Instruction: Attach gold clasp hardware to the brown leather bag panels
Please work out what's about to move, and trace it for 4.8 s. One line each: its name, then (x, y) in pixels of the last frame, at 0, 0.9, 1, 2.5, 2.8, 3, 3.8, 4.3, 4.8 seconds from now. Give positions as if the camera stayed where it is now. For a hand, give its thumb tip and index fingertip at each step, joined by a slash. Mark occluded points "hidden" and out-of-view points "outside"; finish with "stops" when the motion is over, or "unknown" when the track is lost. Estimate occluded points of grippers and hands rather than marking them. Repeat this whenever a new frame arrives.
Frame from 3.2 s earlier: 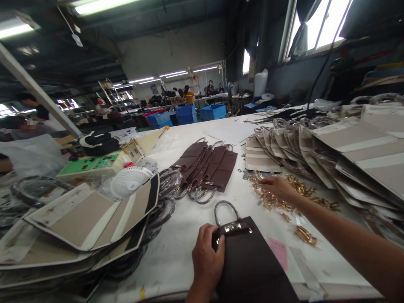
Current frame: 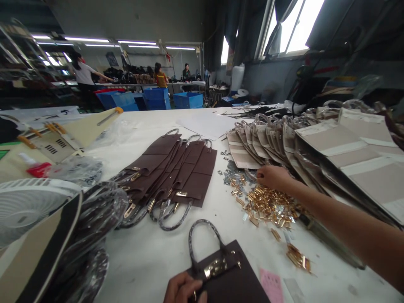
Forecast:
brown leather bag panel with beige backing: hidden hidden (233, 301) outside outside outside outside outside outside
right hand: (258, 180)/(257, 180) (235, 182)/(233, 181) (235, 198)/(232, 195) unknown

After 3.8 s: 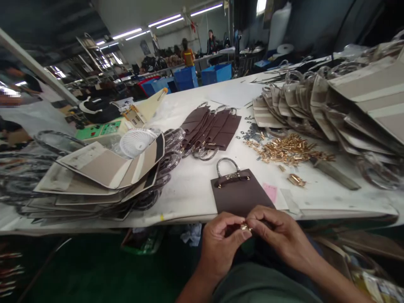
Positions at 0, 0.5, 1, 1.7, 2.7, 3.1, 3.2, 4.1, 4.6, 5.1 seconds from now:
brown leather bag panel with beige backing: (241, 196) (241, 196) (236, 202) (247, 203) (256, 198) (255, 195) stops
small gold clasp: (245, 230) (243, 215) (236, 194) (229, 179) (254, 174) (251, 176) (249, 176) hidden hidden hidden
left hand: (251, 232)/(247, 225) (246, 219)/(243, 214) (218, 197)/(212, 183) (234, 183)/(225, 177) (236, 170)/(249, 175) (233, 168)/(248, 173) stops
right hand: (248, 221)/(251, 233) (249, 216)/(242, 215) (238, 195)/(237, 197) (233, 178)/(232, 180) (256, 175)/(251, 174) (254, 177)/(251, 176) (252, 178)/(249, 177) stops

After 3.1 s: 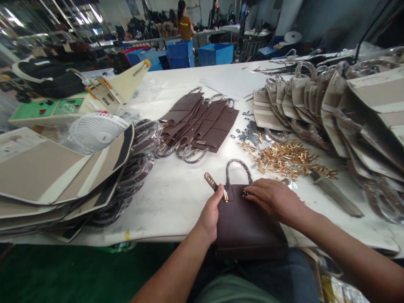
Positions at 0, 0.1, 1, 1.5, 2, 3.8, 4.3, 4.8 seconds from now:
brown leather bag panel with beige backing: (247, 222) (246, 220) (243, 220) (245, 222) (246, 222) hidden (16, 165) (55, 165)

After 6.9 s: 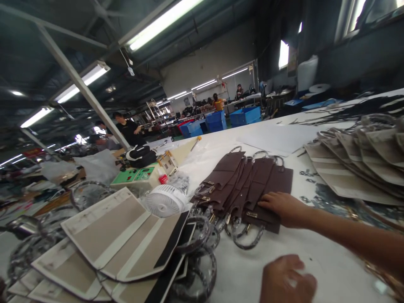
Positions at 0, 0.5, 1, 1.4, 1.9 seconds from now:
left hand: (303, 266)/(293, 256) (258, 214)/(270, 213) (259, 209)/(264, 207) (265, 214)/(272, 210) (272, 218)/(274, 215)
right hand: (276, 213)/(258, 207) (236, 200)/(224, 182) (220, 220)/(210, 195) (227, 213)/(215, 197) (260, 204)/(239, 189)

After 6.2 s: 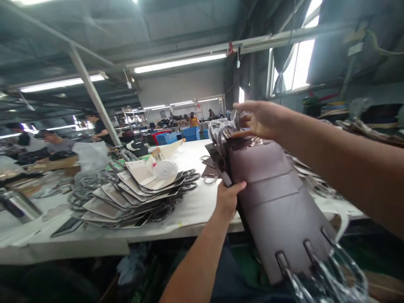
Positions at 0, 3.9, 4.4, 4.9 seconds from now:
stack of brown leather bag panels: (275, 202) (266, 174) (246, 202) (247, 204)
left hand: (245, 184)/(241, 176) (254, 184)/(246, 175) (237, 193)/(234, 190) (240, 209)/(237, 207)

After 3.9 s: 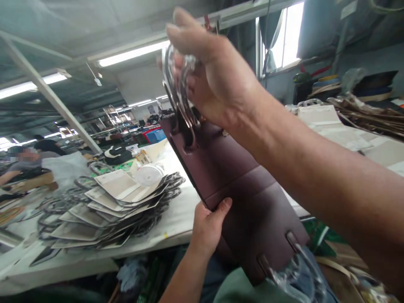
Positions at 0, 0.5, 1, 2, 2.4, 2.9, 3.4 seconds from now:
stack of brown leather bag panels: (237, 194) (232, 207) (233, 209) (229, 194) (224, 198) (226, 203) (221, 198)
small gold clasp: hidden hidden hidden (243, 175) (217, 185) (218, 190) (208, 188)
left hand: (229, 199)/(224, 185) (219, 201)/(219, 195) (225, 218)/(223, 212) (212, 183)/(211, 185) (205, 188)/(205, 191) (202, 190)/(201, 191) (202, 188)/(202, 189)
right hand: (191, 31)/(171, 26) (240, 262)/(241, 271) (260, 237)/(260, 236) (241, 177)/(242, 178) (218, 184)/(221, 187) (218, 188)/(220, 191) (209, 188)/(210, 191)

